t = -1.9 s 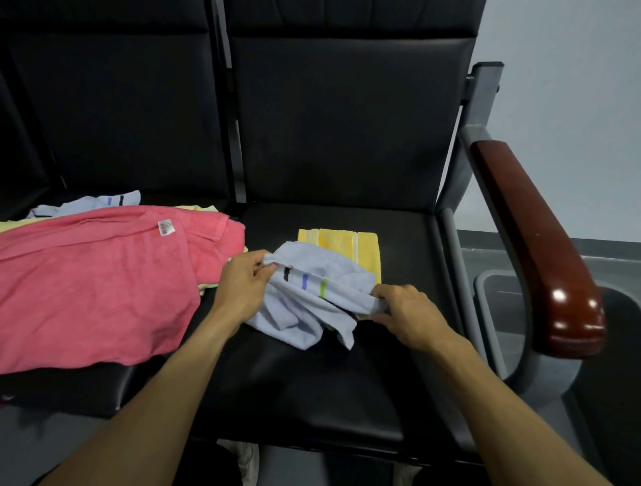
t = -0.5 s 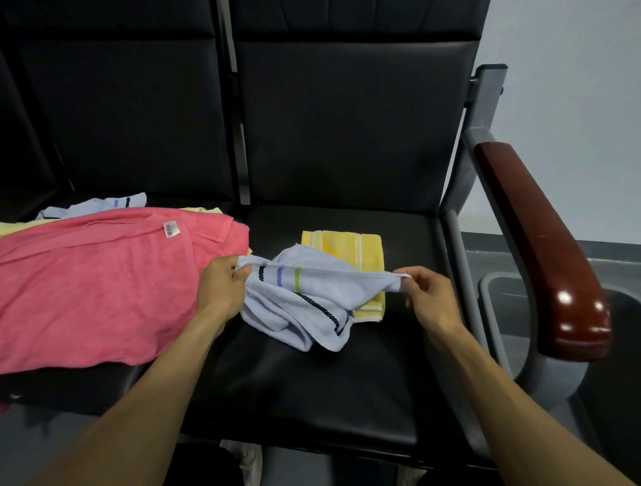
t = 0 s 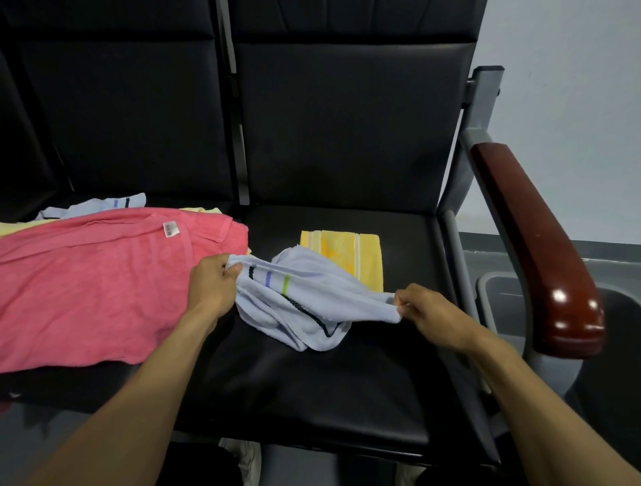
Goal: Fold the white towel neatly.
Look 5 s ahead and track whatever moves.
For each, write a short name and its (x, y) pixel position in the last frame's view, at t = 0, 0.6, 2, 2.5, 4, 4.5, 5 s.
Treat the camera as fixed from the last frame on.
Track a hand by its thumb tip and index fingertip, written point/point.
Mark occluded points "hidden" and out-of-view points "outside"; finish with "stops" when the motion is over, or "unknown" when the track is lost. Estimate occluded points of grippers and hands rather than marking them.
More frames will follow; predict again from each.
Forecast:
white striped towel: (306, 296) (305, 293) (304, 298) (302, 294) (286, 240) (256, 319) (343, 411)
left hand: (234, 265)/(247, 271) (230, 261)/(240, 269) (226, 259)/(239, 264) (214, 259)/(221, 269) outside outside (184, 230)/(195, 247)
right hand: (401, 305)/(403, 318) (405, 272)/(395, 278) (404, 312)/(398, 310) (417, 310)/(402, 294) outside unknown

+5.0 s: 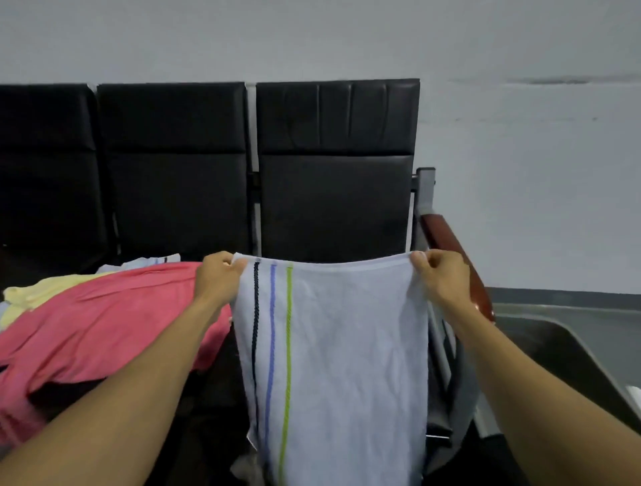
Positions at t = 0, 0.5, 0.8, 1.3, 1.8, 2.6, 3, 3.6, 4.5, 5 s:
white striped towel: (335, 371) (330, 370) (335, 388) (335, 387) (336, 387) (325, 382) (310, 372) (313, 353) (338, 298) (335, 352)
left hand: (238, 262)/(243, 273) (274, 288)/(276, 295) (312, 314)/(311, 316) (328, 312)/(326, 319) (333, 346)/(323, 338) (298, 335)/(296, 328) (284, 308)/(282, 306) (290, 273)/(295, 267) (266, 174)/(276, 184) (298, 283)/(300, 294)
right hand: (415, 251)/(421, 275) (388, 280)/(385, 294) (351, 307)/(353, 317) (329, 316)/(329, 320) (349, 329)/(335, 310) (351, 322)/(353, 317) (336, 315)/(345, 316) (355, 274)/(359, 282) (396, 155)/(398, 170) (365, 273)/(371, 282)

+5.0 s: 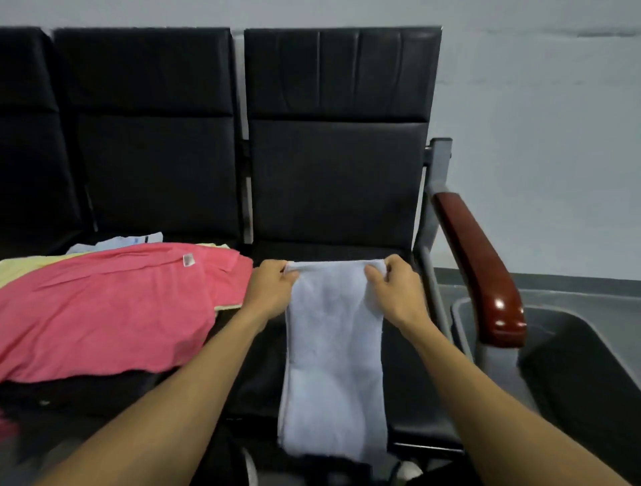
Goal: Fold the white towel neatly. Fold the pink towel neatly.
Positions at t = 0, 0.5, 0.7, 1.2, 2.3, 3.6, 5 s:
white striped towel: (335, 356) (333, 367) (331, 350) (330, 364) (328, 375) (334, 290) (334, 267)
left hand: (292, 273)/(295, 285) (301, 278)/(311, 283) (297, 262)/(308, 289) (304, 345)/(321, 313) (322, 336)/(318, 308) (305, 260)/(299, 255) (174, 347)/(161, 322)
right hand: (373, 263)/(379, 274) (363, 278)/(367, 289) (377, 263)/(369, 287) (359, 332)/(358, 313) (330, 344)/(337, 316) (359, 264)/(369, 251) (190, 317)/(196, 318)

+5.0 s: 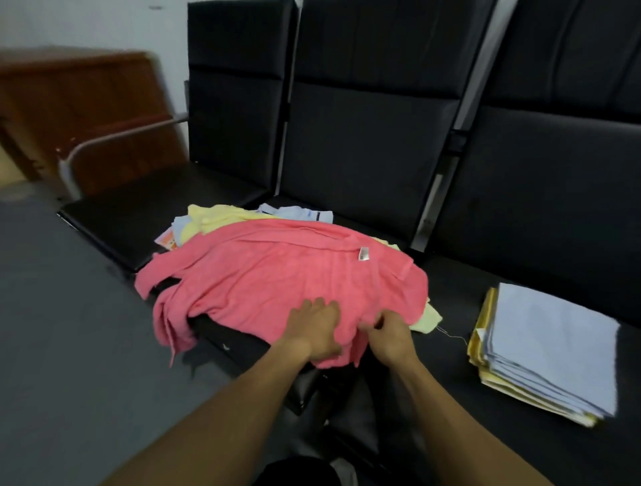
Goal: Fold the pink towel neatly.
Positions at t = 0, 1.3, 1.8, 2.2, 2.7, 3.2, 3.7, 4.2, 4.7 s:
pink towel: (275, 286) (499, 434) (537, 429) (561, 424) (557, 425) (577, 420) (588, 439) (601, 434) (583, 415)
left hand: (341, 351)/(332, 317) (577, 395)/(585, 410) (551, 363)/(572, 369) (564, 366)/(570, 367) (595, 372)/(593, 380) (563, 374)/(554, 377) (596, 412)/(592, 408) (565, 379)/(582, 375) (547, 346)/(562, 357)
right hand: (363, 324)/(372, 331) (628, 412)/(605, 402) (635, 374)/(627, 383) outside (591, 387)/(593, 388) outside (632, 387)/(636, 394) (640, 378)/outside outside

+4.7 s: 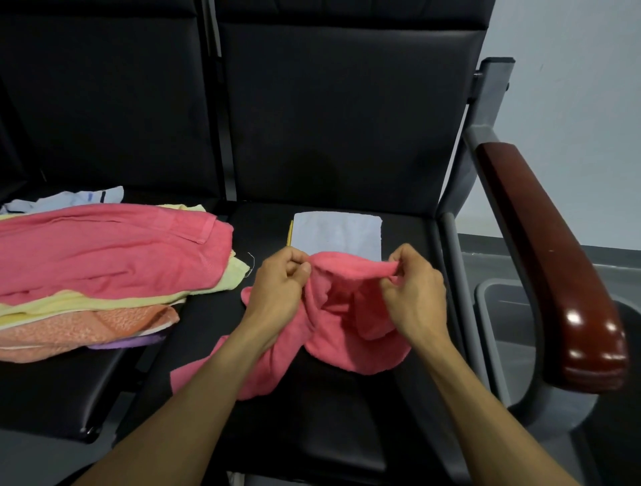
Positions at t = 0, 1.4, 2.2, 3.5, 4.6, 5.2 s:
pink towel: (322, 319) (327, 323) (325, 310) (315, 316) (299, 320) (285, 323)
left hand: (306, 266)/(316, 271) (311, 268)/(318, 271) (289, 247)/(295, 256) (309, 266)/(306, 265) (230, 281)/(239, 275) (201, 275)/(208, 267)
right hand: (389, 279)/(392, 271) (335, 275)/(340, 286) (378, 240)/(361, 265) (322, 274)/(331, 282) (407, 311)/(400, 304) (384, 319)/(399, 324)

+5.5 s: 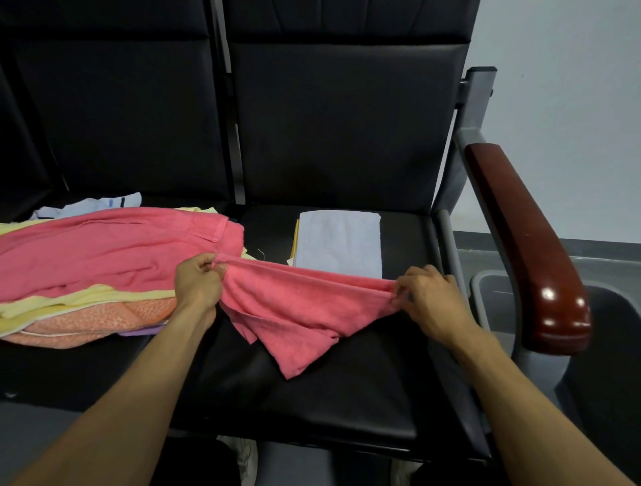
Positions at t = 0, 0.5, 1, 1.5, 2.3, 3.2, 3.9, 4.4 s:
pink towel: (298, 309) (296, 302) (306, 276) (299, 253) (322, 392) (332, 356) (329, 352) (328, 359)
left hand: (221, 266)/(228, 259) (220, 258)/(225, 253) (170, 194)/(181, 184) outside (134, 190)/(158, 189) (294, 277)/(290, 286) (304, 275)/(299, 282) (333, 276)/(324, 289)
right hand: (392, 298)/(393, 296) (401, 283)/(406, 285) (461, 203)/(455, 210) outside (570, 139)/(543, 168) (384, 273)/(383, 293) (356, 274)/(363, 284) (324, 293)/(328, 294)

